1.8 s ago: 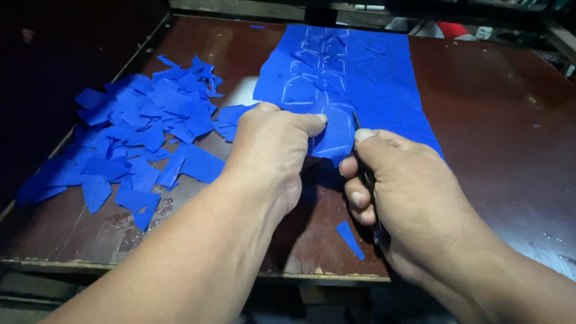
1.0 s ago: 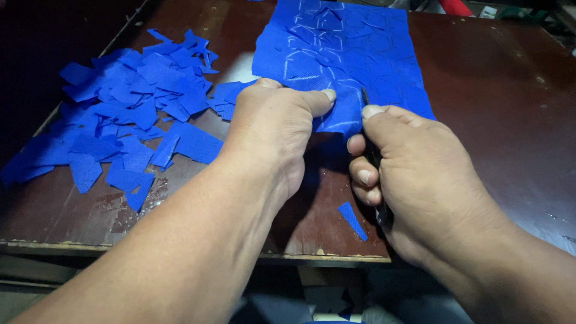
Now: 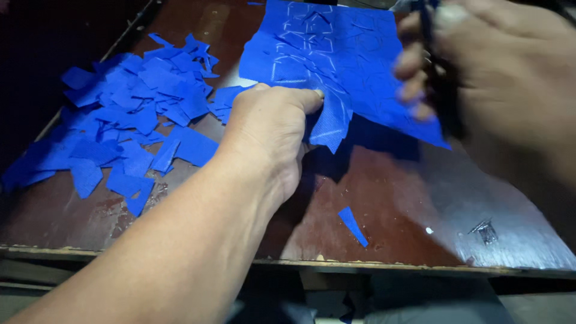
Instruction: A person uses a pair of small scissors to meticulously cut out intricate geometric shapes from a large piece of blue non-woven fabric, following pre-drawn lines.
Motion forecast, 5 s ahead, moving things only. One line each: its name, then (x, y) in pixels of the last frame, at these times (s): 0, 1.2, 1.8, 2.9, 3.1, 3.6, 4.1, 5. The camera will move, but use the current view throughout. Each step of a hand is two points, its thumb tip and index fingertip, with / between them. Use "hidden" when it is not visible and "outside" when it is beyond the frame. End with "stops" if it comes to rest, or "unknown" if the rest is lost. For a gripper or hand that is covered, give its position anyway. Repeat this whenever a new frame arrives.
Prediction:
small black scissors: (439, 72) (370, 157) (363, 155) (431, 130) (391, 31) (419, 82) (388, 94) hidden
large blue fabric sheet with drawn outlines: (337, 63) (341, 62) (332, 64) (333, 65) (328, 68) (375, 90) (340, 88) (387, 120)
left hand: (328, 104)/(300, 90) (330, 97)/(306, 90) (333, 108)/(310, 103) (317, 115)/(307, 101) (315, 112)/(307, 99) (321, 99)/(299, 86) (294, 107)/(279, 101) (278, 104)/(291, 101)
right hand: (436, 6)/(405, 27) (358, 105)/(352, 131) (350, 108)/(353, 134) (416, 81)/(382, 93) (375, 43)/(371, 62) (398, 100)/(409, 113) (358, 46)/(346, 66) (435, 114)/(465, 114)

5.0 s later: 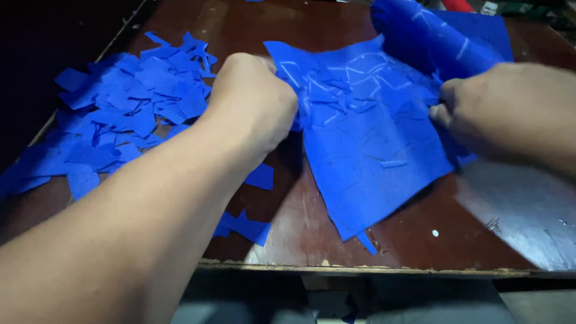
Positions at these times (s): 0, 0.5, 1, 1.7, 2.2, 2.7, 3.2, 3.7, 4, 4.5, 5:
small black scissors: hidden hidden (543, 75) (348, 140) (322, 149) (316, 144) (309, 147) (294, 143) (296, 145) (290, 141) (287, 145)
large blue fabric sheet with drawn outlines: (387, 121) (402, 129) (407, 139) (371, 76) (365, 85) (347, 81) (342, 82) (333, 81) (338, 80) (334, 83) (332, 84)
left hand: (275, 106)/(289, 103) (266, 116)/(269, 111) (269, 116)/(272, 117) (273, 75)/(267, 72) (261, 80)/(253, 63) (258, 86)/(244, 75) (239, 73)/(232, 72) (235, 79)/(217, 69) (238, 85)/(218, 65) (242, 86)/(221, 70) (245, 87)/(222, 77)
right hand: (435, 115)/(465, 115) (495, 48)/outside outside/(499, 37) (328, 92)/(302, 108) (299, 105)/(273, 130) (296, 101)/(270, 124) (288, 101)/(261, 137) (266, 95)/(241, 133) (267, 96)/(241, 134) (262, 93)/(255, 119) (256, 99)/(259, 114)

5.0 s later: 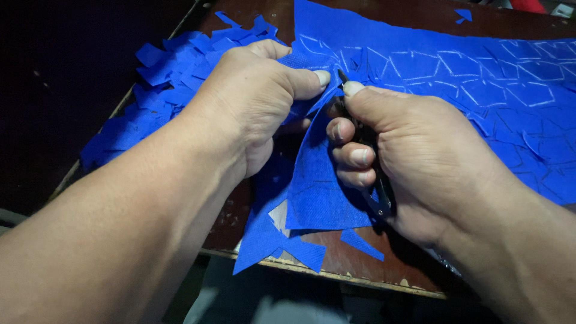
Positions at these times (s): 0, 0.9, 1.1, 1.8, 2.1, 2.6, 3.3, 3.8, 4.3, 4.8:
small black scissors: (369, 146) (362, 138) (362, 135) (364, 128) (362, 124) (359, 123) (364, 120) (365, 115) (366, 114) (367, 119)
large blue fabric sheet with drawn outlines: (432, 86) (427, 76) (427, 75) (437, 67) (437, 68) (433, 68) (440, 66) (436, 58) (441, 56) (448, 59)
left hand: (329, 79)/(309, 66) (322, 77)/(306, 67) (319, 82)/(310, 71) (323, 76)/(311, 68) (320, 79)/(309, 69) (319, 73)/(307, 68) (320, 72)/(311, 72) (307, 61)/(300, 63) (317, 71)/(302, 76) (328, 94)/(299, 86)
right hand: (342, 93)/(345, 110) (337, 81)/(336, 100) (336, 79)/(342, 101) (333, 75)/(339, 90) (334, 80)/(338, 93) (331, 89)/(340, 98) (335, 79)/(342, 93) (339, 82)/(325, 106) (334, 76)/(334, 100) (331, 76)/(336, 97)

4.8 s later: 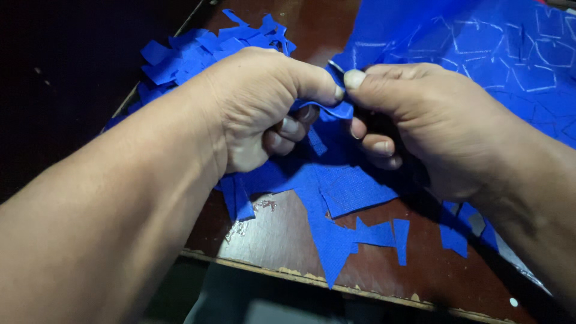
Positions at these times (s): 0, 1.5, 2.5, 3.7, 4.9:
small black scissors: (380, 124) (516, 120) (503, 128) (524, 112) (517, 108)
large blue fabric sheet with drawn outlines: (464, 63) (436, 163) stops
small blue fabric polygon with chalk outline: hidden (440, 65) (450, 65) (460, 43) (478, 44)
left hand: (341, 97)/(311, 89) (455, 75)/(438, 54) (445, 69)/(436, 83) (461, 55)/(452, 58) (485, 58)/(471, 58)
right hand: (343, 79)/(348, 100) (521, 76)/(479, 77) (509, 79)/(478, 110) (540, 63)/(492, 72) (517, 66)/(509, 96)

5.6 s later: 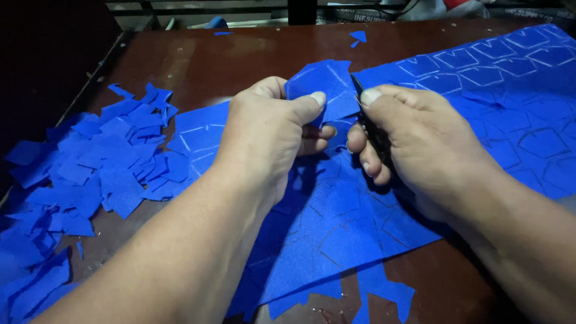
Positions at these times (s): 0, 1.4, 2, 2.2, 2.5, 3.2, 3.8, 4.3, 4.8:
small blue fabric polygon with chalk outline: (322, 88) (323, 91) (329, 97) (334, 100) (339, 102) (311, 91) (318, 95) (317, 95) (324, 100)
left hand: (324, 96)/(305, 100) (328, 95)/(310, 105) (338, 99)/(317, 110) (341, 103)/(322, 112) (347, 106)/(325, 116) (319, 91)/(310, 92) (331, 97)/(314, 105) (328, 90)/(317, 104) (337, 96)/(326, 111)
right hand: (365, 93)/(355, 134) (353, 96)/(359, 124) (356, 96)/(355, 118) (357, 94)/(354, 119) (357, 89)/(367, 120) (365, 94)/(353, 111) (356, 100)/(354, 124) stops

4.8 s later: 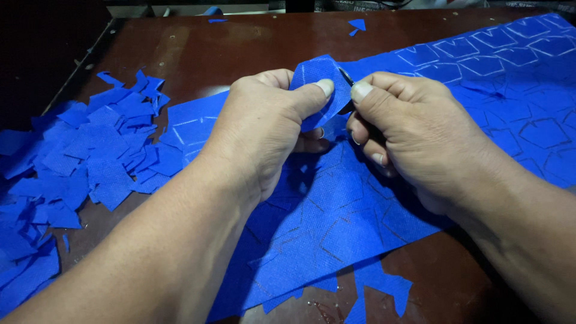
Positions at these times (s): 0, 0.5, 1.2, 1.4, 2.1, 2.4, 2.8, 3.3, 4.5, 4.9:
small black scissors: (373, 131) (374, 128) (390, 96) (389, 121) (379, 127) (377, 131) (377, 130) (377, 129) (402, 110) (385, 128)
small blue fabric polygon with chalk outline: (320, 86) (328, 91) (344, 105) (332, 95) (322, 87) (314, 81) (320, 85) (325, 88) (345, 100) (313, 80)
left hand: (334, 83)/(323, 98) (344, 92)/(335, 101) (342, 102)/(318, 108) (327, 85)/(316, 95) (312, 86)/(307, 90) (305, 74)/(295, 86) (315, 78)/(305, 90) (320, 81)/(309, 94) (344, 101)/(314, 106) (301, 78)/(295, 83)
right hand: (353, 85)/(354, 114) (354, 83)/(351, 108) (354, 92)/(364, 90) (375, 61)/(360, 90) (366, 80)/(348, 82) (356, 91)/(350, 115) (356, 89)/(358, 115) (355, 86)/(356, 112) (362, 91)/(379, 86) (368, 83)/(352, 138)

